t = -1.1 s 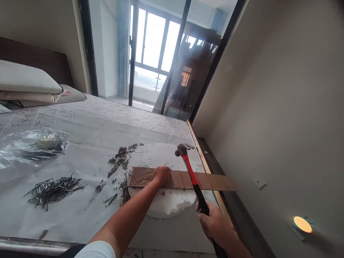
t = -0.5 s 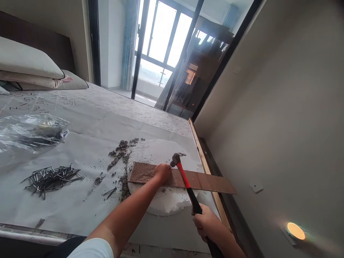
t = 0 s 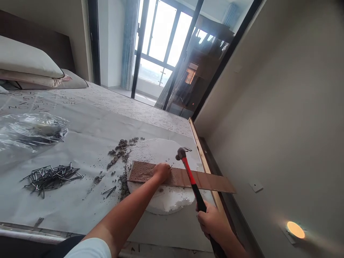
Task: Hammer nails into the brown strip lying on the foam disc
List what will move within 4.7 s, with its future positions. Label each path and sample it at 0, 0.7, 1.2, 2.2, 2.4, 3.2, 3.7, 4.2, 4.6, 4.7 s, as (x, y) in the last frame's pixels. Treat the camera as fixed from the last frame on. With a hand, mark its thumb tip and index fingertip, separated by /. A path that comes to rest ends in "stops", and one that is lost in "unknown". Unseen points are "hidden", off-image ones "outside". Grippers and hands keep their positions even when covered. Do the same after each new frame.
red and black claw hammer: (196, 188) (189, 191) (184, 194) (185, 210) (185, 213) (188, 208) (202, 203) (205, 202) stops
steel nail: hidden hidden hidden hidden (108, 198) (124, 175) (166, 163) (174, 163) stops
left hand: (171, 168)/(169, 171) (167, 166)/(169, 161) (162, 160)/(164, 159) (107, 170)/(111, 170) (104, 192)/(106, 191) (125, 168)/(126, 169) (167, 161)/(166, 159) (174, 160)/(175, 159) stops
right hand: (197, 216)/(197, 210) (192, 217)/(193, 212) (188, 222)/(188, 217) (183, 228)/(182, 223) (183, 231)/(182, 225) (185, 226)/(183, 220) (196, 219)/(193, 212) (202, 220)/(198, 213) (205, 219)/(200, 213) (205, 219)/(201, 213)

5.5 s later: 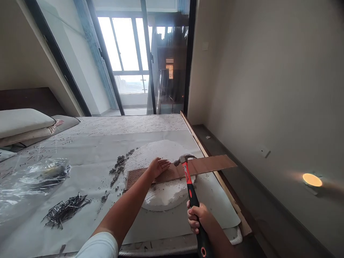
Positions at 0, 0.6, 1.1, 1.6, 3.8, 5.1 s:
red and black claw hammer: (191, 191) (181, 177) (180, 178) (178, 181) (187, 197) (193, 187)
steel nail: hidden (109, 207) (109, 207) (109, 207) (117, 199) (168, 163)
left hand: (161, 159)/(167, 160) (160, 160)/(167, 163) (160, 159)/(167, 163) (159, 159)/(167, 163) (116, 203)/(120, 201) (165, 160)/(168, 158)
right hand: (190, 212)/(189, 207) (186, 202)/(185, 197) (185, 205)/(186, 199) (185, 206)/(186, 200) (185, 221)/(185, 216) (193, 216)/(192, 211)

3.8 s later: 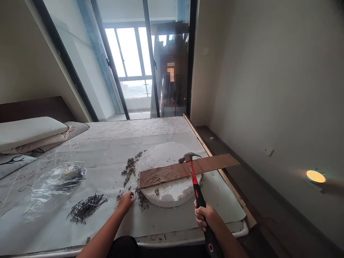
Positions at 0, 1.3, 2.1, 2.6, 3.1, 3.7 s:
red and black claw hammer: (197, 191) (202, 182) (194, 173) (193, 168) (193, 172) (190, 176)
steel nail: (133, 195) (177, 162) (176, 165) stops
left hand: (132, 199)/(135, 197) (174, 159)/(176, 157) (169, 159)/(177, 162) stops
right hand: (197, 210)/(196, 207) (204, 206)/(203, 203) (203, 193)/(202, 190) (200, 190)/(199, 185) (200, 194)/(199, 190) (199, 196)/(198, 192)

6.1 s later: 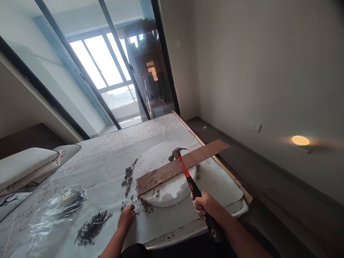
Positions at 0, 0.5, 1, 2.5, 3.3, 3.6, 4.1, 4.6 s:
red and black claw hammer: (192, 183) (192, 184) (193, 184) (195, 176) (180, 171) (176, 168) (172, 174) (174, 174)
steel nail: hidden (135, 212) (125, 204) (170, 161) (170, 163) stops
left hand: (132, 212)/(135, 212) (131, 217)/(135, 218) (128, 204)/(128, 203) (169, 157)/(172, 158) (165, 157)/(172, 159) stops
right hand: (195, 203)/(193, 198) (195, 204)/(194, 199) (197, 204)/(195, 199) (201, 197)/(199, 192) (195, 190)/(194, 186) (193, 188)/(191, 184) (192, 189)/(191, 186) (191, 190)/(190, 187)

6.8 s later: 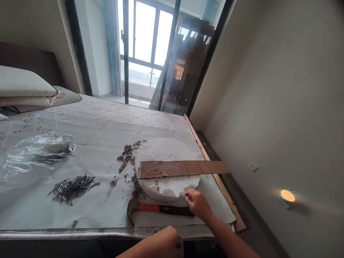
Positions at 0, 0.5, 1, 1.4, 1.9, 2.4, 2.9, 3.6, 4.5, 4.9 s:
left hand: (178, 255)/outside (185, 224)/(189, 229) (179, 204)/(183, 207) (163, 179)/(166, 174) (160, 179)/(161, 171) (160, 177)/(161, 171) (152, 164)/(156, 162) (160, 167)/(162, 167) (157, 171)/(159, 167) (158, 171)/(159, 168)

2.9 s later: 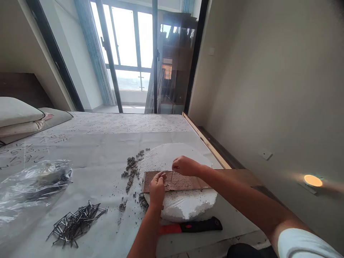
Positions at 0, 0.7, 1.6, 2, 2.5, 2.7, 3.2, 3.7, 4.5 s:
left hand: (164, 178)/(167, 173) (174, 180)/(175, 179) (171, 184)/(171, 178) (171, 184)/(172, 180) (176, 179)/(177, 179) (172, 178)/(175, 178) (172, 184)/(172, 179) (172, 185)/(173, 182) (175, 183)/(176, 177)
right hand: (174, 169)/(174, 173) (180, 186)/(180, 188) (178, 174)/(177, 176) (180, 171)/(179, 173) (178, 181)/(180, 184) (178, 173)/(178, 176) (179, 174)/(178, 175) (175, 174)/(177, 172) (178, 180)/(178, 182)

